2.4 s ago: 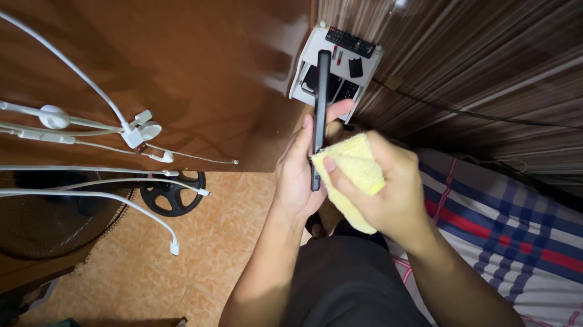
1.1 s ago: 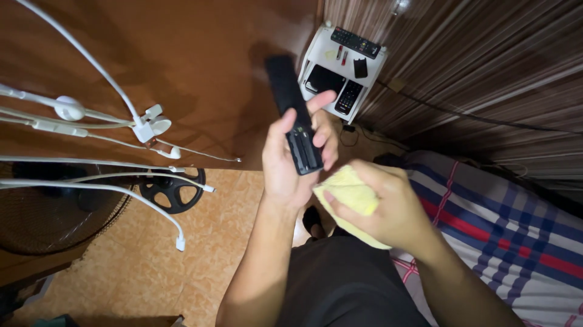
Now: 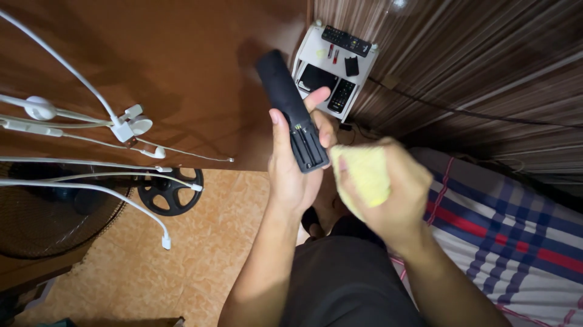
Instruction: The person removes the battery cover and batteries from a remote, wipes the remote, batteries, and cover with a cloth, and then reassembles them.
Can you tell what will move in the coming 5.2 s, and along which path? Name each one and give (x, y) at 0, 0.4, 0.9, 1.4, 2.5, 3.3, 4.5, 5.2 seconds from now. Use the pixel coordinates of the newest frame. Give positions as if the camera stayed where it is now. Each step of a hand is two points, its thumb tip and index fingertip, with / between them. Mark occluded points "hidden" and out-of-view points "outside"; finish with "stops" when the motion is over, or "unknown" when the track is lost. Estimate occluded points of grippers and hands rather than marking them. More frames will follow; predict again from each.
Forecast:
slim black remote control: (291, 111) (315, 115) (311, 109) (311, 79) (309, 59) (314, 62) stops
yellow cloth: (362, 177) (344, 169) (339, 167) (365, 142) (368, 129) (375, 105) (360, 147) (354, 135)
black battery cover: (352, 66) (352, 66) (352, 66) (352, 66) (352, 66) (357, 79) (341, 125) (335, 120)
left hand: (270, 111)/(325, 90) (302, 129)/(331, 102) (306, 119)/(322, 108) (310, 91)/(316, 88) (302, 69)/(291, 71) (360, 90)/(356, 89) (332, 141)/(345, 121) (332, 137)/(342, 125)
right hand: (338, 163)/(357, 152) (325, 165)/(341, 152) (321, 164)/(333, 148) (352, 124)/(351, 122) (357, 111)/(356, 114) (369, 87)/(370, 87) (345, 135)/(351, 123) (341, 126)/(345, 117)

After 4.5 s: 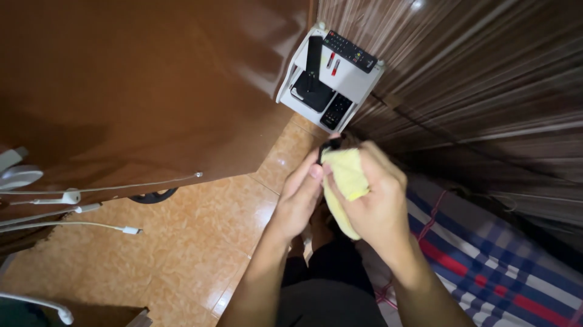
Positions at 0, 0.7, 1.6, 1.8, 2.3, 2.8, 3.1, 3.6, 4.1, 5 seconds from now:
yellow cloth: (345, 183) (340, 167) (348, 171) (338, 178) (343, 171) (350, 179) (351, 179) (344, 185) (362, 167) (364, 181)
left hand: (316, 167)/(334, 142) (318, 157)/(332, 144) (314, 161)/(332, 148) (309, 156)/(329, 146) (303, 154)/(323, 144) (299, 152)/(323, 142) (301, 151)/(327, 137) (316, 155)/(335, 141) (315, 156)/(336, 149) (320, 144)/(320, 134)
right hand: (329, 166)/(338, 154) (326, 155)/(333, 144) (328, 154)/(343, 146) (321, 164)/(335, 149) (328, 160)/(341, 145) (333, 165)/(343, 153) (339, 174)/(343, 155) (339, 177)/(332, 155) (346, 151)/(354, 136) (351, 161)/(362, 154)

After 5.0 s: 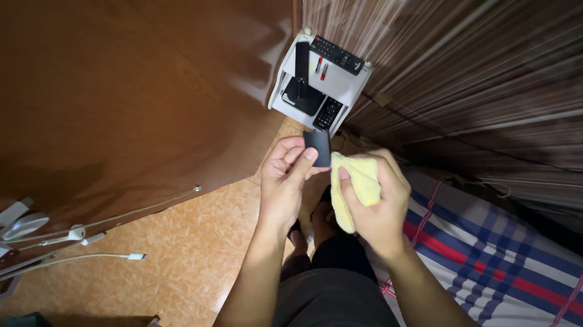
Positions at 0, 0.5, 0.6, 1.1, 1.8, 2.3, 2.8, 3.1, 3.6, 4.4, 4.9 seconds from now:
yellow cloth: (354, 187) (344, 175) (343, 178) (360, 171) (384, 157) (385, 145) (374, 136) (368, 123) (346, 150) (353, 161) (350, 166)
black battery cover: (317, 148) (332, 139) (332, 141) (341, 148) (353, 88) (351, 84) stops
red and silver battery: (324, 72) (324, 72) (324, 72) (324, 72) (324, 72) (326, 72) (338, 99) (358, 109) (360, 116) (363, 130) (362, 137)
left hand: (311, 151)/(310, 140) (323, 164)/(322, 140) (321, 163)/(322, 140) (339, 162)/(340, 147) (353, 101)/(351, 99) (330, 84)/(327, 80) (343, 96)/(341, 95) (357, 119)/(356, 99) (354, 137)/(355, 110) (359, 148)/(364, 117) (358, 156)/(361, 125)
right hand: (341, 168)/(351, 160) (334, 158)/(343, 144) (330, 163)/(338, 149) (356, 148)/(361, 143) (380, 132)/(381, 134) (396, 116)/(384, 120) (390, 111)/(377, 112) (395, 109)/(363, 105) (356, 122)/(339, 122) (363, 131)/(346, 128) (360, 137)/(342, 134)

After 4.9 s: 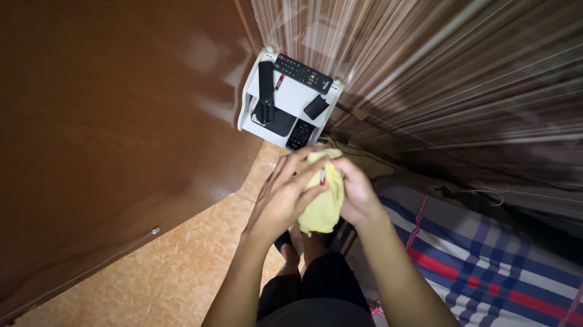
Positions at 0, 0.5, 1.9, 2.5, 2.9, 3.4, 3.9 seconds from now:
yellow cloth: (322, 193) (324, 185) (335, 162) (331, 152) (332, 153) (314, 153) (292, 176)
red and silver battery: (322, 176) hidden (300, 94) stops
red and silver battery: (279, 83) (279, 83) (279, 83) (280, 80) (287, 88) (308, 132) hidden
left hand: (325, 190)/(326, 156) (314, 172)/(310, 148) (298, 102)/(294, 102) (276, 90)/(273, 94) (288, 98)/(282, 96) (307, 147)/(302, 136) (275, 167)/(274, 158)
right hand: (332, 161)/(313, 158) (323, 159)/(311, 157) (343, 131)/(327, 138) (340, 121)/(323, 129) (341, 121)/(324, 130) (325, 131)/(312, 129) (296, 154)/(285, 151)

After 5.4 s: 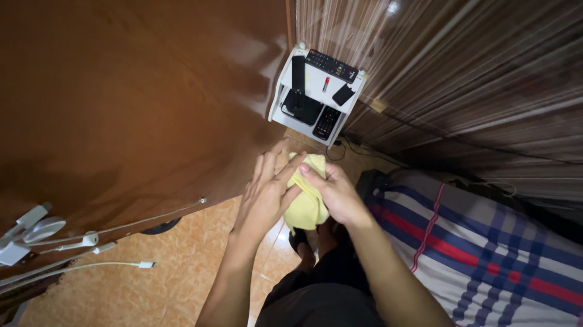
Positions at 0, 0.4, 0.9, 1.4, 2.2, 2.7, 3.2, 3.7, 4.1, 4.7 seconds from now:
slim black remote control: (298, 83) (298, 83) (298, 83) (298, 83) (296, 90) (289, 96) (305, 112) (282, 138) (284, 153) (278, 149)
yellow cloth: (306, 193) (316, 188) (318, 182) (338, 182) (333, 165) (337, 165) (340, 175) (330, 206) (321, 213) (320, 209)
red and silver battery: hidden (313, 170) (315, 163) (325, 151) (325, 126) (327, 127) (325, 136) (316, 167) (295, 191) (284, 186)
left hand: (304, 189)/(304, 155) (315, 184)/(313, 155) (316, 170)/(311, 144) (328, 163)/(325, 137) (295, 109)/(282, 103) (294, 108)/(280, 106) (290, 129)/(306, 130) (265, 153)/(291, 142) (264, 167)/(291, 163) (262, 163)/(289, 161)
right hand: (304, 167)/(296, 168) (319, 154)/(306, 160) (316, 153)/(305, 156) (331, 143)/(325, 150) (329, 123)/(323, 124) (330, 124)/(325, 124) (328, 136)/(323, 134) (323, 168)/(319, 156) (301, 198)/(307, 187) (288, 209)/(287, 201)

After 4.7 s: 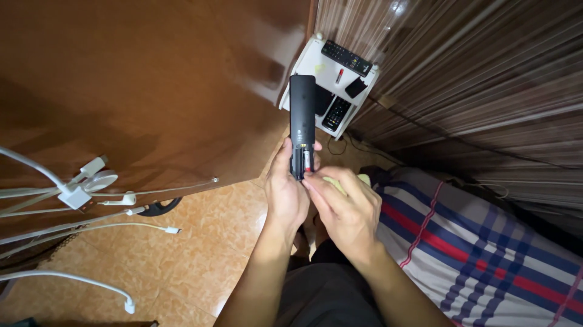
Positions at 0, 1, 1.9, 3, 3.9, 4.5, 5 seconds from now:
slim black remote control: (302, 127) (310, 121) (304, 97) (300, 82) (332, 113) (343, 143) (337, 144)
yellow cloth: (341, 185) (344, 207) (350, 169) (340, 113) (354, 188) (349, 199) (343, 203)
red and silver battery: (340, 76) (340, 76) (340, 76) hidden (349, 152) (334, 177) (324, 178)
red and silver battery: (308, 162) (316, 156) (312, 129) (305, 111) (324, 152) (328, 187) (325, 187)
left hand: (284, 141)/(309, 142) (302, 138)/(318, 132) (312, 120)/(312, 107) (291, 97)/(305, 96) (309, 127)/(331, 123) (319, 157)/(333, 142) (315, 159)/(331, 144)
right hand: (309, 185)/(310, 176) (328, 167)/(325, 165) (338, 134)/(336, 131) (324, 76)/(332, 79) (354, 153)/(353, 143) (334, 176)/(341, 166) (328, 181)/(335, 167)

